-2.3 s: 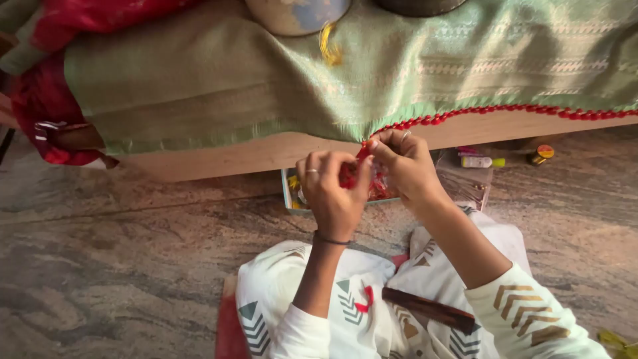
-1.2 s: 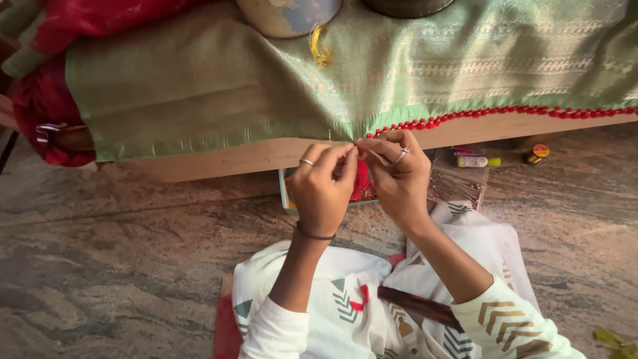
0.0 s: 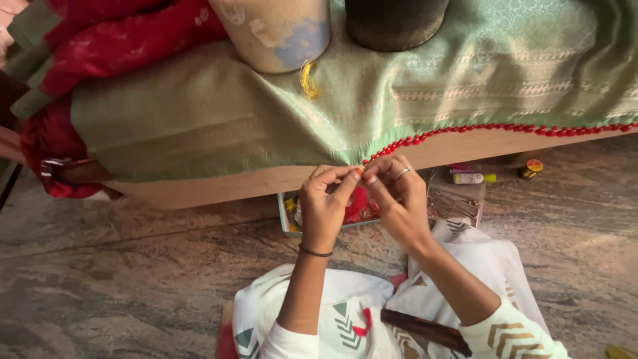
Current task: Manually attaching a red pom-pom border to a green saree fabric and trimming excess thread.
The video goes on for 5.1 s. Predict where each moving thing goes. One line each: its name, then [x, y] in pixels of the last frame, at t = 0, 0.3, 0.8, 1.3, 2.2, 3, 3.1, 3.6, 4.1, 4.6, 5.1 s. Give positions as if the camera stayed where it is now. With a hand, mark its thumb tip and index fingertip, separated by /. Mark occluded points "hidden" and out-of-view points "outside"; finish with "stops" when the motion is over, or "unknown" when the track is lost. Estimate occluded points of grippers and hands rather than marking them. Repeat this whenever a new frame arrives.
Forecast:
green saree with red pom-pom border: [349, 108] [356, 110] [358, 107] [356, 106] [360, 103] [361, 111] [361, 109] [359, 108] [362, 108] [367, 113] [360, 101]
black-handled scissors: hidden hidden hidden hidden hidden outside outside outside [445, 265] [441, 254] [447, 251]
red thread bundle with needle: [357, 201] [361, 198] [366, 198] [357, 197] [353, 187] [355, 189] [356, 190] [348, 181] [348, 187] [355, 204] [347, 169]
left hand: [357, 172]/[358, 171] [354, 173]/[354, 170] [352, 170]/[348, 167] [353, 170]/[349, 170] [341, 151]/[339, 176] [356, 167]/[341, 172] [346, 165]/[338, 167] [335, 182]/[339, 183] [322, 185]/[328, 185] [332, 189]/[338, 191] [343, 173]/[330, 165]
right hand: [368, 177]/[370, 178] [367, 170]/[367, 154] [370, 166]/[367, 159] [368, 174]/[371, 173] [365, 154]/[368, 153] outside outside outside [463, 303]/[468, 304] [458, 289]/[458, 297] [464, 280]/[476, 290]

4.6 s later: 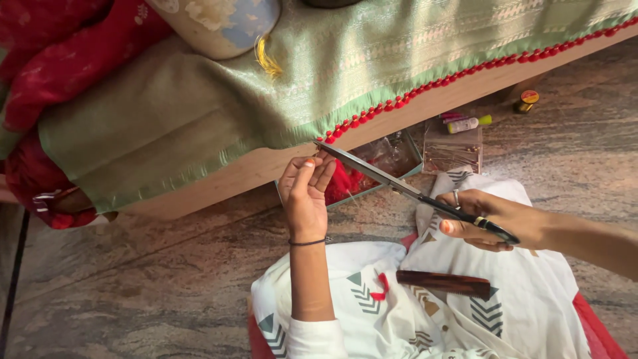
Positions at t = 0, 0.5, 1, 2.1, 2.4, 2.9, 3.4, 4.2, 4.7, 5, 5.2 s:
green saree with red pom-pom border: [314, 78] [313, 70] [309, 74] [308, 79] [306, 83] [291, 74] [291, 74] [291, 74] [290, 68] stops
black-handled scissors: [431, 201] [433, 198] [418, 149] [384, 140] [388, 143] [461, 222] [436, 299] stops
red thread bundle with needle: [334, 172] [323, 142] [331, 164] [329, 174] [333, 177] [321, 182] [328, 185] [440, 220] [425, 216] stops
left hand: [309, 163]/[315, 163] [320, 146]/[307, 141] [326, 142]/[335, 144] [324, 152]/[335, 150] [326, 151]/[335, 152] [313, 164]/[318, 156] [315, 167]/[325, 161] [318, 167]/[311, 167] [308, 135]/[306, 128] [307, 132]/[309, 130] [309, 133]/[311, 131]
right hand: [442, 226]/[448, 235] [448, 217]/[465, 225] [455, 182]/[450, 152] [436, 165]/[441, 137] [442, 167]/[432, 136] [477, 241]/[470, 218] [409, 252]/[410, 242] [491, 236]/[500, 233] [373, 187]/[371, 183] [349, 154]/[345, 151] [340, 127]/[327, 128]

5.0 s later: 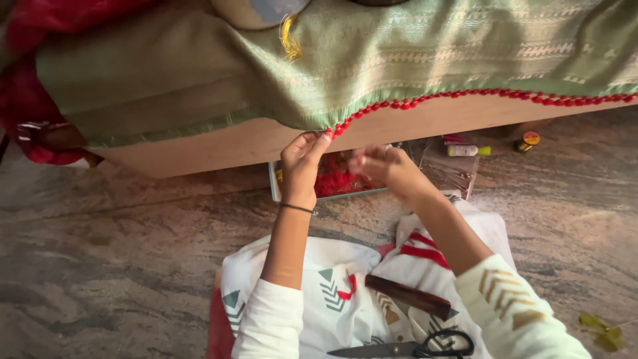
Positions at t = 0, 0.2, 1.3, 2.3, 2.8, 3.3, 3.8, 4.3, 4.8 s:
green saree with red pom-pom border: [334, 68] [335, 70] [337, 74] [346, 72] [338, 70] [341, 72] [347, 73] [368, 73] [384, 62]
left hand: [326, 136]/[329, 134] [329, 137]/[331, 136] [332, 139]/[337, 138] [334, 136]/[337, 133] [348, 133]/[350, 126] [357, 131]/[359, 127] [368, 133]/[361, 123] [316, 130]/[362, 97] [357, 108]/[410, 82]
right hand: [361, 168]/[358, 163] [361, 139]/[347, 136] [404, 111]/[400, 113] [360, 144]/[379, 126] [495, 100]/[471, 97] [519, 108]/[518, 105] [522, 108]/[520, 109] [607, 123]/[541, 97] outside/[582, 100]

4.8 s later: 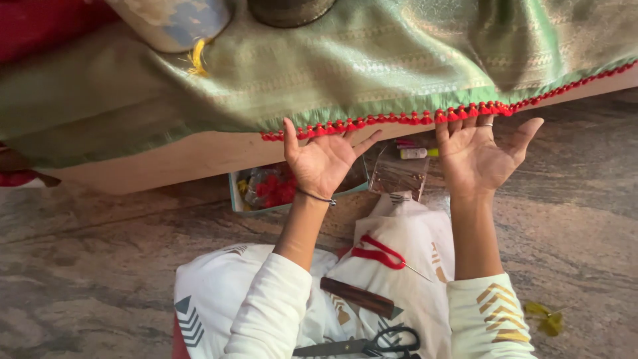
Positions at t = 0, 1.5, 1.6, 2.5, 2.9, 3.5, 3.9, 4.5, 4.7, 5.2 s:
green saree with red pom-pom border: [289, 78] [295, 82] [293, 82] [291, 77] [291, 77] [302, 77] [310, 77] [326, 77] [328, 78] [338, 82]
left hand: [282, 120]/[336, 91] [274, 109]/[309, 97] [271, 110]/[306, 96] [245, 105]/[307, 90] [248, 114]/[305, 101] [259, 110]/[318, 97] [299, 98]/[346, 84] [367, 94]/[417, 82] [386, 89]/[443, 78] [432, 92]/[492, 86]
right hand: [544, 124]/[494, 98] [443, 72]/[408, 69] [443, 69]/[406, 68] [434, 72]/[367, 93] [425, 74]/[363, 97] [452, 72]/[389, 75] [465, 83]/[415, 70] [538, 87]/[497, 57] [559, 88]/[522, 58] [625, 106]/[591, 63]

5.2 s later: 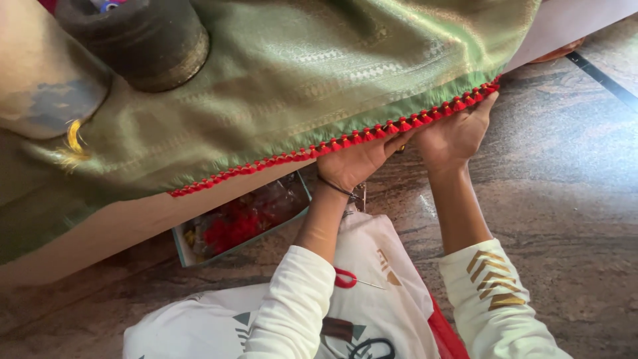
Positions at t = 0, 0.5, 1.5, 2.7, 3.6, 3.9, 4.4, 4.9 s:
green saree with red pom-pom border: [239, 115] [247, 111] [250, 100] [278, 79] [268, 88] [270, 87] [271, 85] [278, 80]
left hand: [330, 107]/[380, 91] [356, 146]/[365, 137] [384, 140]/[393, 133] [303, 131]/[313, 129] [372, 165]/[400, 161] [404, 143]/[408, 134] [415, 147]/[417, 142] [371, 150]/[411, 130]
right hand: [497, 87]/[459, 54] [480, 90]/[458, 79] [465, 91]/[457, 83] [543, 114]/[504, 93] [506, 140]/[489, 122] [497, 148]/[494, 130] [434, 175]/[444, 151] [557, 137]/[486, 124]

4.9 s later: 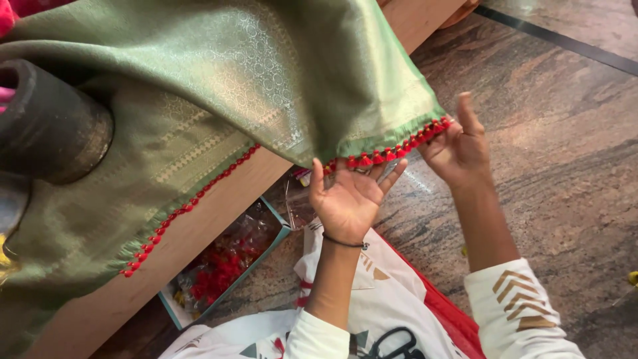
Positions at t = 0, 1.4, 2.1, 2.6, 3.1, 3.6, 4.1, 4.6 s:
green saree with red pom-pom border: [204, 120] [214, 123] [253, 124] [239, 122] [237, 121] [235, 117] [224, 123] [224, 126]
left hand: [312, 160]/[344, 129] [338, 121]/[395, 108] [340, 127]/[394, 113] [330, 129]/[382, 110] [322, 129]/[371, 114] [328, 129]/[388, 108] [317, 130]/[373, 107] [306, 130]/[359, 112]
right hand: [482, 95]/[419, 100] [473, 78]/[441, 91] [454, 107]/[439, 107] [450, 91]/[432, 93] [488, 64]/[472, 69] [454, 116]/[406, 122] [415, 100]/[401, 97] [429, 85]/[418, 86]

